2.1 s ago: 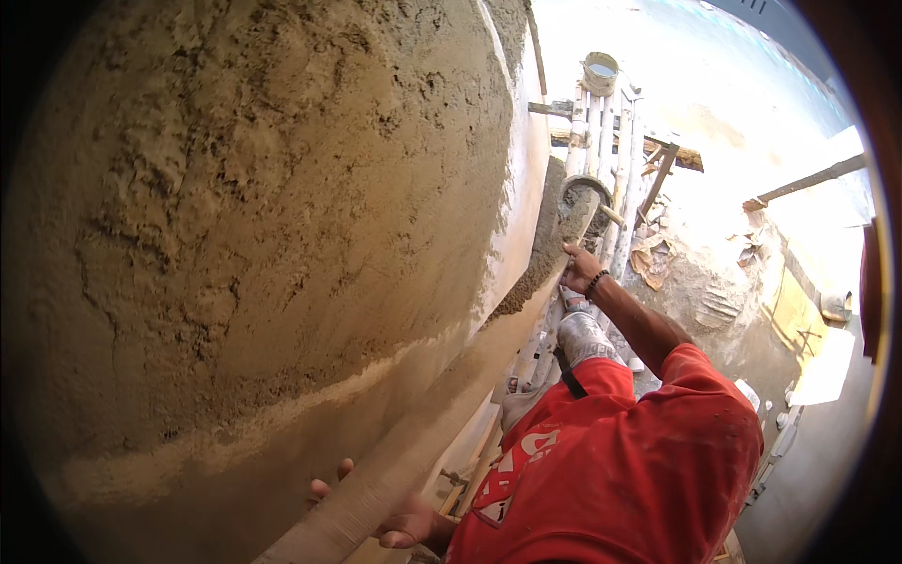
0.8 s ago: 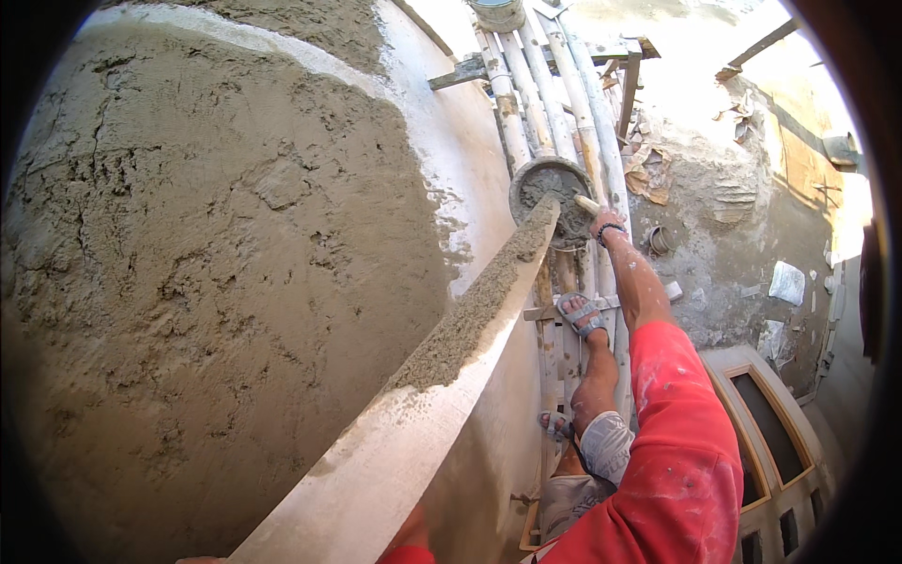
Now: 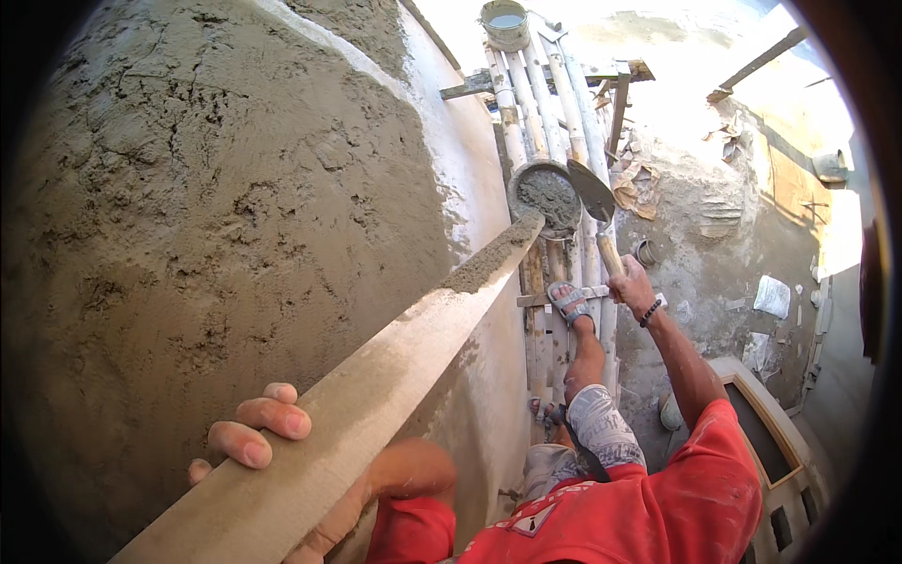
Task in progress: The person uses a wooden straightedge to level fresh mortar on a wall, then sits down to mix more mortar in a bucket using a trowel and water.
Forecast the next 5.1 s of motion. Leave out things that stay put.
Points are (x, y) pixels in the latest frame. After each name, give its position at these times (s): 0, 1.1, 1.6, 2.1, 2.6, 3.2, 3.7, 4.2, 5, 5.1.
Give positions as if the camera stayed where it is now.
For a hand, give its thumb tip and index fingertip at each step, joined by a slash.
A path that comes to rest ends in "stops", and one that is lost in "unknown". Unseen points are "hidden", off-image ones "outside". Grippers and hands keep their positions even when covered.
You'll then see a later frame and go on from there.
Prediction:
long wooden straightedge: (416, 345) (463, 361) (445, 387) (476, 378) (480, 400) (490, 406) (502, 397) (486, 400) (496, 390) (501, 396)
wooden-handled trowel: (600, 226) (563, 233) (569, 282) (583, 204) (604, 280) (541, 213) (547, 219) (561, 187) (611, 191) (617, 227)
left hand: outside/(195, 464) outside outside unknown
right hand: (608, 272)/(612, 269) (574, 248)/(575, 235) (590, 325)/(587, 283) (586, 218)/(596, 217) (663, 318)/(644, 273) (618, 219)/(587, 194) (585, 195)/(575, 193) (632, 202)/(605, 175) (634, 234)/(632, 206) (634, 289)/(634, 252)

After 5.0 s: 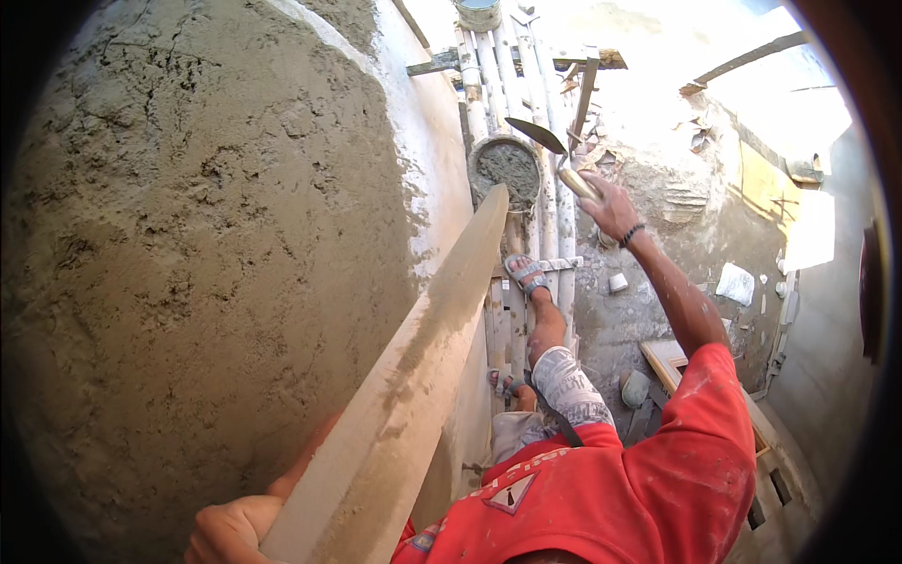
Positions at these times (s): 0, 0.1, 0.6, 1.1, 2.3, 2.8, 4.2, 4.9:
long wooden straightedge: (437, 327) (440, 328) (413, 372) (338, 550) outside (418, 544) (444, 310) (430, 281)
wooden-handled trowel: (561, 158) (563, 190) (538, 184) (601, 242) (556, 153) (518, 158) stops
right hand: (585, 201)/(585, 176) (585, 252)/(586, 217) (542, 212)/(549, 206) (602, 291)/(608, 274) (545, 199)/(555, 193) (458, 382)/(476, 383) (434, 234)/(436, 232) (417, 203)/(422, 199)

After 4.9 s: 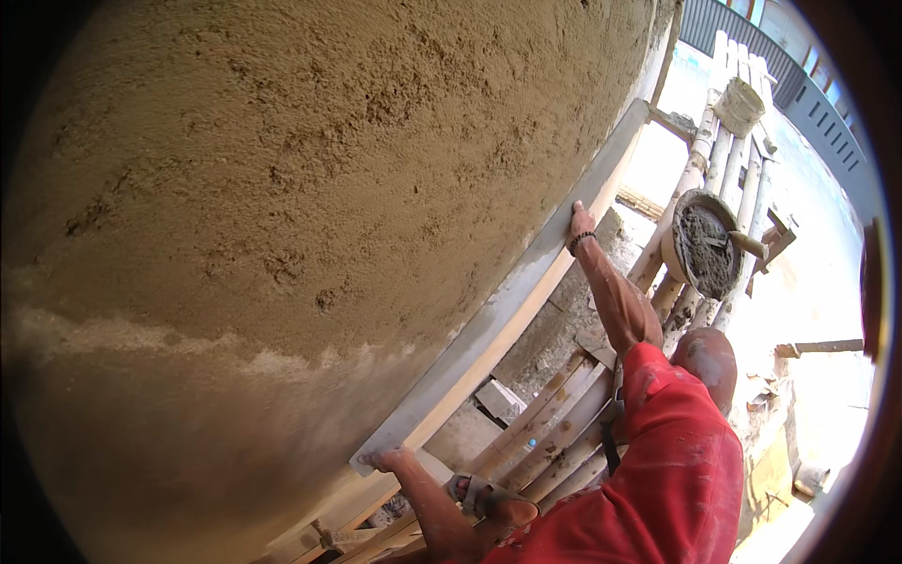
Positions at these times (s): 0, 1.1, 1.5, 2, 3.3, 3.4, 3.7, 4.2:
long wooden straightedge: (514, 293) (490, 335) (527, 281) (536, 267) (535, 207) (546, 230) (526, 336) (492, 330)
left hand: (358, 451)/(366, 452) (355, 469)/(359, 459) (386, 436)/(392, 423) (357, 455)/(369, 442) (202, 540)/(223, 527) (208, 540)/(229, 527) (259, 523)/(276, 507) (310, 498)/(322, 482)
right hand: (576, 201)/(578, 207) (546, 255)/(548, 263) (579, 198)/(586, 204) (597, 168)/(601, 176) (629, 39)/(621, 68) (640, 76)/(631, 98) (607, 237)/(603, 240) (548, 256)/(547, 259)

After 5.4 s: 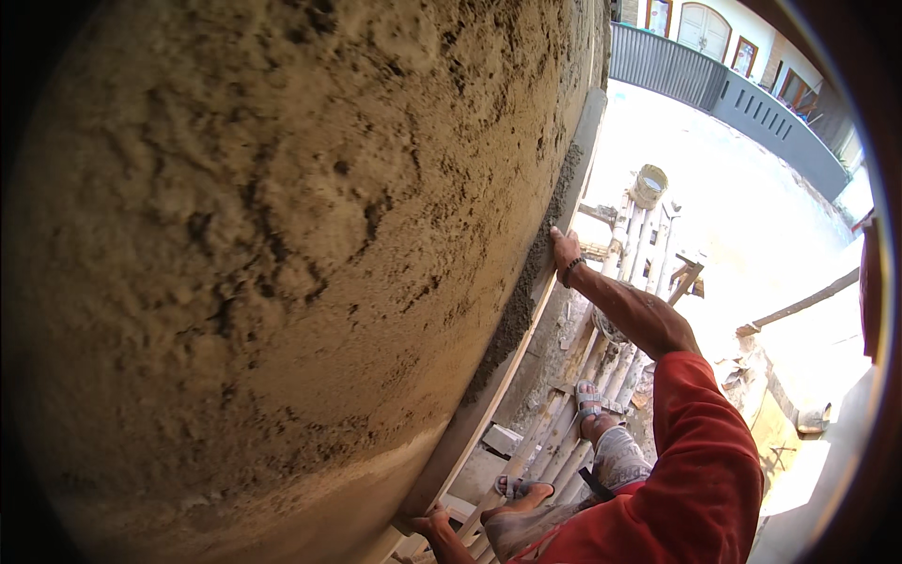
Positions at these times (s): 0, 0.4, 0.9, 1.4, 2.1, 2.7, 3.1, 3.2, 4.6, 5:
long wooden straightedge: (519, 313) (519, 323) (514, 337) (468, 372) (517, 438) (540, 473) (554, 465) (560, 458) (764, 214) (715, 227)
left hand: (398, 509)/(406, 498) (395, 510)/(402, 499) (377, 533)/(383, 519) outside/(339, 560) outside outside outside outside (844, 197)/(768, 81) (833, 139)/(772, 60)
right hand: (555, 227)/(565, 229) (562, 220)/(568, 221) (554, 225)/(565, 227) (538, 223)/(544, 232) (582, 351)/(574, 346) (598, 387)/(592, 387) (609, 364)/(597, 366) (612, 358)/(600, 360) (651, 327)/(644, 336) (645, 341)/(648, 343)

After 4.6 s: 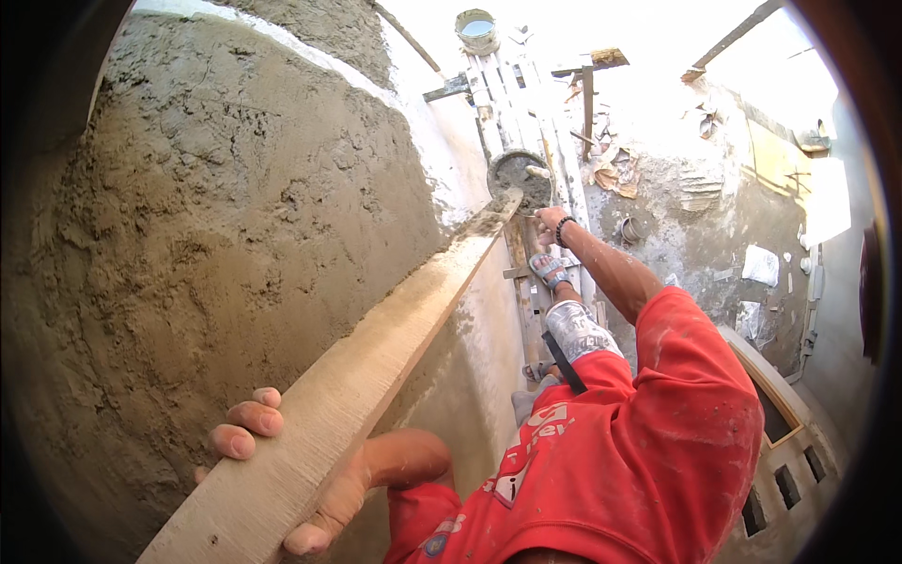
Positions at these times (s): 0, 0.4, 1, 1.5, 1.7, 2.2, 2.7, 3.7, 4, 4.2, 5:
long wooden straightedge: (402, 327) (422, 254) (413, 282) (408, 299) (391, 330) (379, 422) (417, 313) (443, 420) (443, 490) (453, 487) (483, 342)
wooden-handled trowel: (533, 171) (533, 171) (517, 171) (544, 167) (554, 190) (471, 394) (500, 233) (536, 183) stops
left hand: (311, 562)/(196, 467) (254, 553)/(163, 455) unknown
right hand: (534, 209)/(536, 219) (551, 204)/(556, 202) (517, 168)/(529, 169) (560, 181)/(564, 177) (575, 229)/(569, 221) (535, 412)/(517, 394) (526, 267)/(518, 238) (518, 228)/(531, 248) (480, 328)/(471, 338) (478, 338)/(475, 344) (474, 270)/(480, 262)

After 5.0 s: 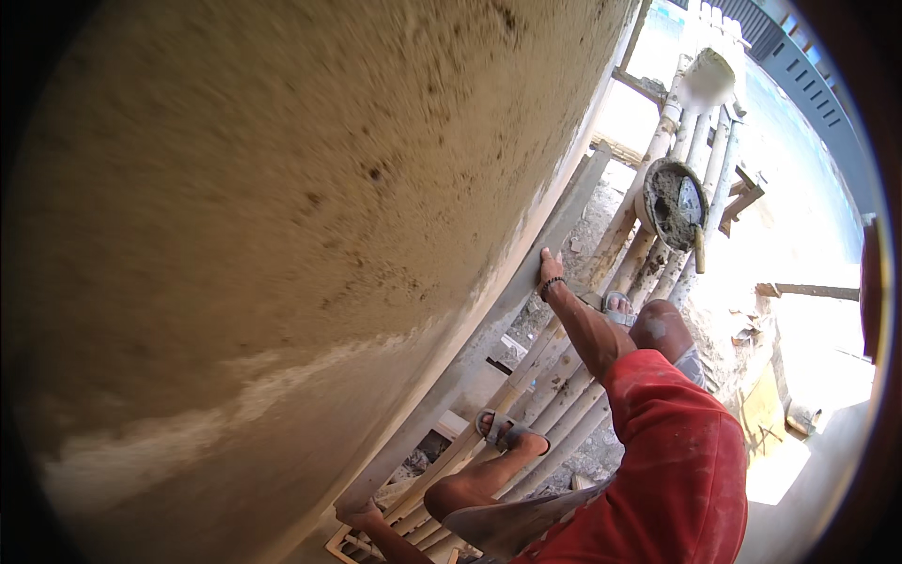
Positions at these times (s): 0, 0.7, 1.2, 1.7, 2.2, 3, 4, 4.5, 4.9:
long wooden straightedge: (482, 338) (483, 286) (507, 246) (489, 277) (516, 234) (519, 212) (511, 222) (568, 34) (532, 130)
left hand: (332, 507)/(336, 493) (357, 453)/(355, 449) (395, 412)/(376, 416) (344, 463)/(346, 450) (368, 438)/(366, 426) (348, 458)/(347, 446) (334, 481)/(331, 467) (298, 492)/(300, 469) (277, 528)/(282, 511)
right hand: (544, 246)/(551, 246) (532, 202)/(540, 209) (573, 149)/(581, 144) (536, 211)/(552, 203) (590, 115)/(599, 106) (581, 134)/(594, 121) (573, 143)/(591, 121) outside (620, 5)/(643, 2)

